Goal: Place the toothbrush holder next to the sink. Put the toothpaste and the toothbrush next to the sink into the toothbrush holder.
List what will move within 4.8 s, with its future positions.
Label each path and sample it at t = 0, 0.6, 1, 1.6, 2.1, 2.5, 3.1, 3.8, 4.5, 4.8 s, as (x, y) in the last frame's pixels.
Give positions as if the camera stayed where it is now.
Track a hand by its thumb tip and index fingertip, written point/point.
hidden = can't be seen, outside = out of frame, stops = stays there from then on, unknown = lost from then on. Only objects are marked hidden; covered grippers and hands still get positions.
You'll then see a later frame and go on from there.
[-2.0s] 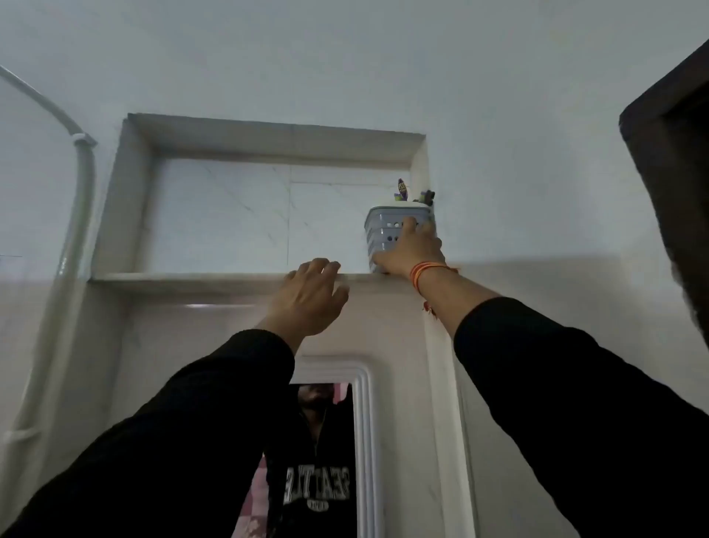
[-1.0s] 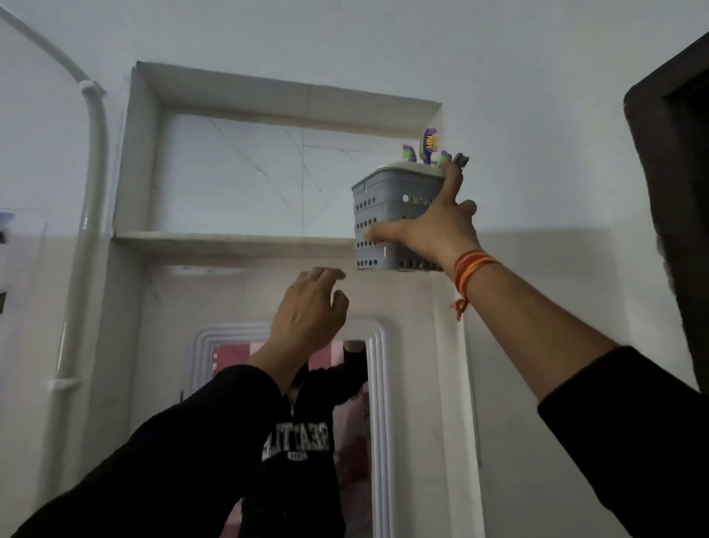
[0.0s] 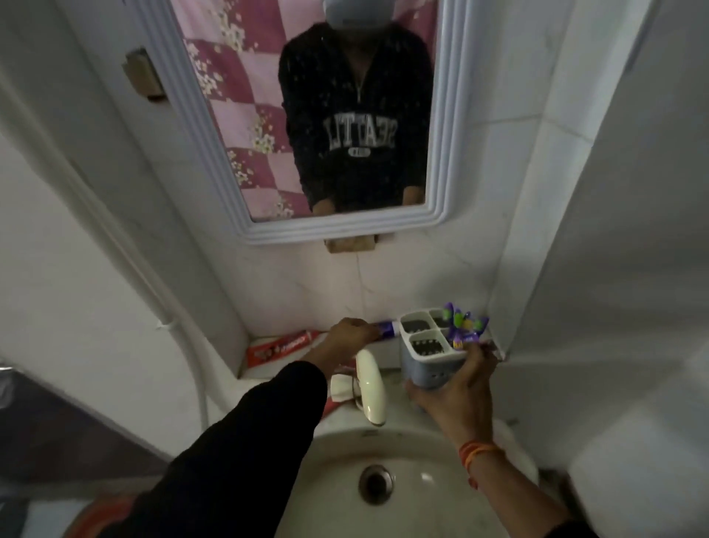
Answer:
gray toothbrush holder: (434, 348) (432, 376) (431, 377) (429, 376) (431, 379) (430, 378) (431, 375) (430, 381) (427, 374) (427, 375)
purple and red toothpaste tube: (377, 331) (381, 328) (381, 330) (401, 322) (446, 346) (448, 358) stops
left hand: (385, 331)/(376, 344) (378, 348)/(372, 330) (368, 348)/(371, 327) (397, 332)/(401, 310) (444, 348)/(452, 335) (384, 325)/(384, 324) (350, 363)/(357, 365) (447, 321)/(448, 312) (300, 347)/(302, 338) (299, 344)/(298, 337)
right hand: (404, 389)/(458, 344) (435, 420)/(454, 397) (437, 421)/(479, 368) (439, 377)/(430, 373) (443, 380)/(435, 363) (454, 354)/(440, 368) (452, 357)/(429, 363) (453, 354)/(426, 364) (462, 369)/(426, 366) (450, 359)/(425, 368)

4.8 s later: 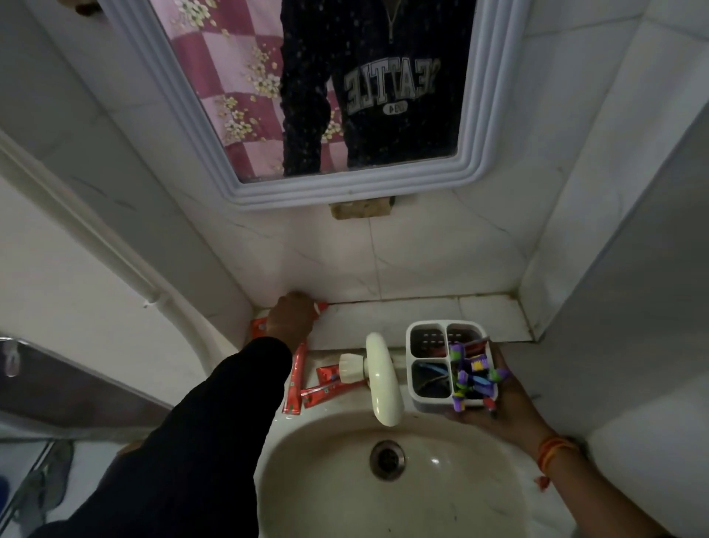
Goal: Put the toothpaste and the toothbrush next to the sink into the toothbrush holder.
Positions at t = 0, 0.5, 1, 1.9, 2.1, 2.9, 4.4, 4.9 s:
gray toothbrush holder: (449, 364) (449, 368) (453, 379) (449, 369) (448, 370) (450, 374) (448, 365) (447, 368)
large red Colgate tube: (288, 318) (365, 291) (425, 337) (431, 341) stops
small red toothpaste tube: (329, 374) (329, 374) (329, 374) (330, 375) (330, 376) (409, 287) (420, 337) (420, 337)
small red toothpaste tube: (328, 392) (328, 392) (328, 392) (328, 392) (328, 392) (328, 392) (332, 392) (324, 344)
left hand: (306, 318)/(305, 310) (375, 305)/(365, 277) (427, 322)/(431, 311) (319, 382)/(324, 360) (328, 380)/(325, 366) (394, 263)/(404, 261) (334, 406)/(322, 396) (326, 348)/(306, 352)
right hand: (477, 348)/(446, 355) (471, 353)/(439, 355) (488, 374)/(456, 364) (482, 368)/(450, 359) (483, 371)/(449, 362) (487, 387)/(447, 374) (447, 417)/(468, 373) (447, 431)/(464, 378)

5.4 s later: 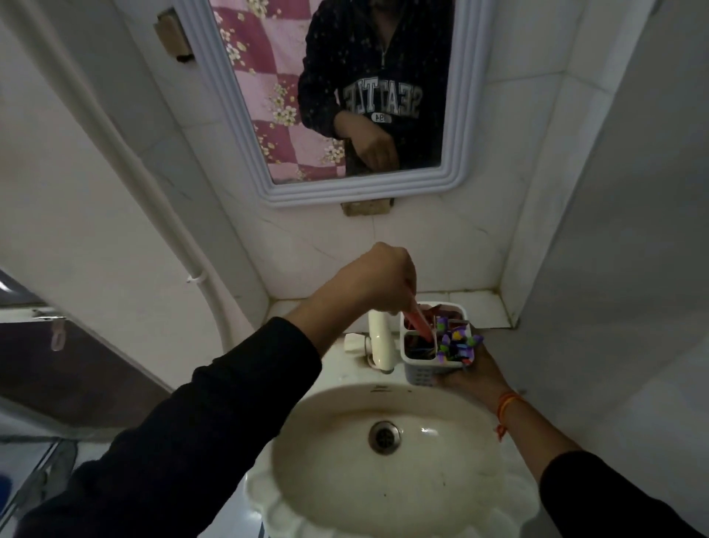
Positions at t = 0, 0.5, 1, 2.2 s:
small red toothpaste tube: (418, 319) (420, 348) stops
slim red toothpaste tube: (304, 349) (304, 349) (308, 346) (431, 324)
left hand: (414, 309)/(409, 296) (390, 295)/(390, 294) (305, 358)/(304, 350) (420, 323)/(426, 315)
right hand: (433, 382)/(451, 343) (452, 332)/(429, 335) (443, 333)/(431, 342) (434, 385)/(452, 342)

